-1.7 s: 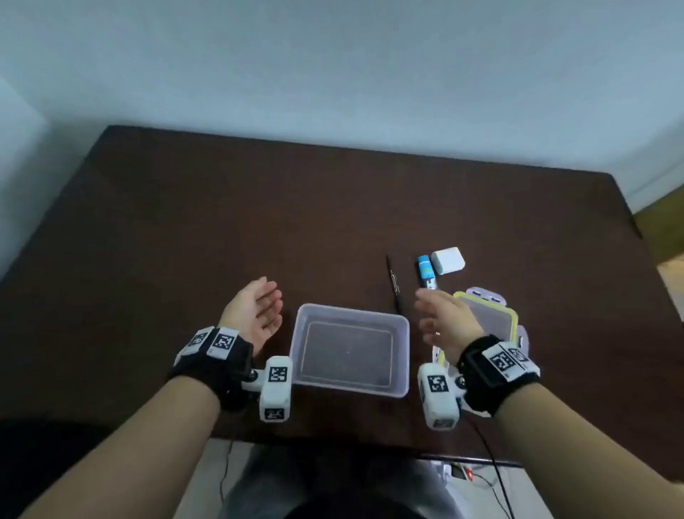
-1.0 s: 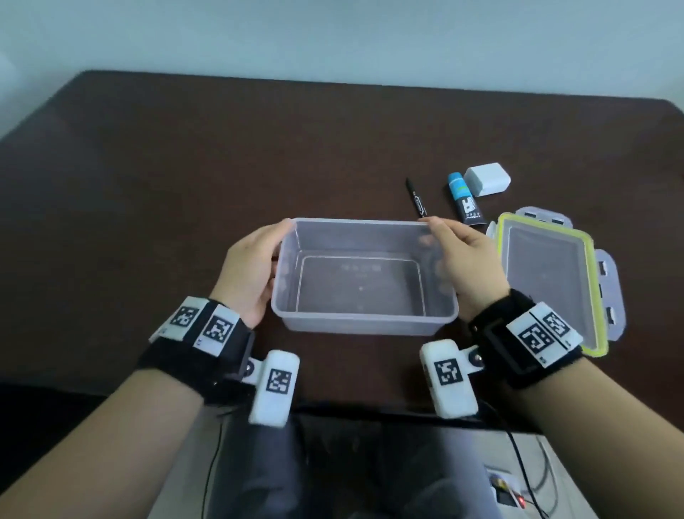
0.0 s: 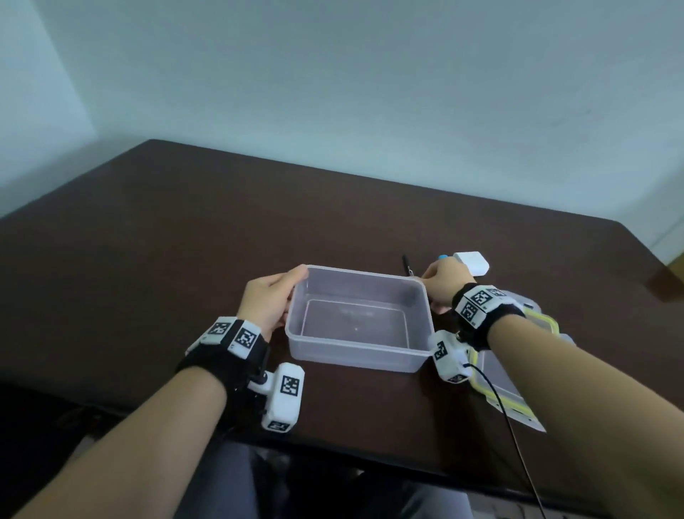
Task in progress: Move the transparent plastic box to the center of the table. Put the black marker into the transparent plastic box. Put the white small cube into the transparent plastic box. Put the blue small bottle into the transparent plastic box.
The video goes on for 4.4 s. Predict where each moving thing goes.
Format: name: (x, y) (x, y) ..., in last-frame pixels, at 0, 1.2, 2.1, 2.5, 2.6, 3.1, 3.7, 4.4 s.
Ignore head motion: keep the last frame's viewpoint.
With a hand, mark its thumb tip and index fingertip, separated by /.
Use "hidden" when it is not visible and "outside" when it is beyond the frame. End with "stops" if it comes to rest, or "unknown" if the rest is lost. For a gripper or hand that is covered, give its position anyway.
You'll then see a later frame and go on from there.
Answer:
transparent plastic box: (359, 319) (359, 322) (358, 319) (358, 322) (359, 324) (350, 329) (360, 319) (361, 318)
small white cube: (472, 262) hidden (465, 247) (358, 263) (349, 285) (335, 306) (329, 309) (329, 309)
right hand: (409, 278)/(423, 292) (395, 281)/(394, 281) (454, 251)/(461, 230) (346, 260)/(349, 243) (333, 287)/(333, 263) (332, 316)/(320, 294) (413, 244)/(407, 246) (444, 282)/(447, 277)

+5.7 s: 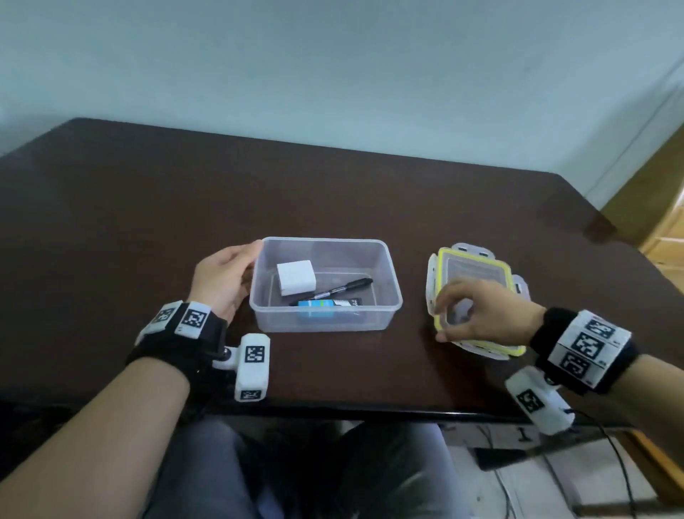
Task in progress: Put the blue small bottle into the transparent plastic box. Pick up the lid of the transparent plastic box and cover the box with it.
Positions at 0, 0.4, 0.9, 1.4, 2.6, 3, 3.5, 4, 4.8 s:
transparent plastic box: (325, 284) (325, 295) (325, 295) (325, 295) (324, 297) (322, 296) (324, 299) (324, 296) (332, 255)
clear lid with yellow rim: (477, 296) (487, 308) (506, 206) (329, 241) (323, 271) (321, 271) (324, 273) (324, 272) (333, 232)
left hand: (262, 242)/(265, 248) (247, 241)/(257, 250) (228, 245)/(233, 247) (252, 237)/(233, 210) (257, 269)/(246, 268) (261, 261)/(247, 285) (263, 257)/(238, 280) (264, 253)/(260, 282) (270, 221)/(269, 244)
right hand: (435, 339)/(435, 320) (460, 360)/(464, 342) (589, 159)/(593, 166) (404, 225)/(396, 226) (392, 263)/(391, 255) (390, 264)/(388, 257) (391, 268)/(393, 265) (395, 268)/(387, 270) (394, 230)/(387, 233)

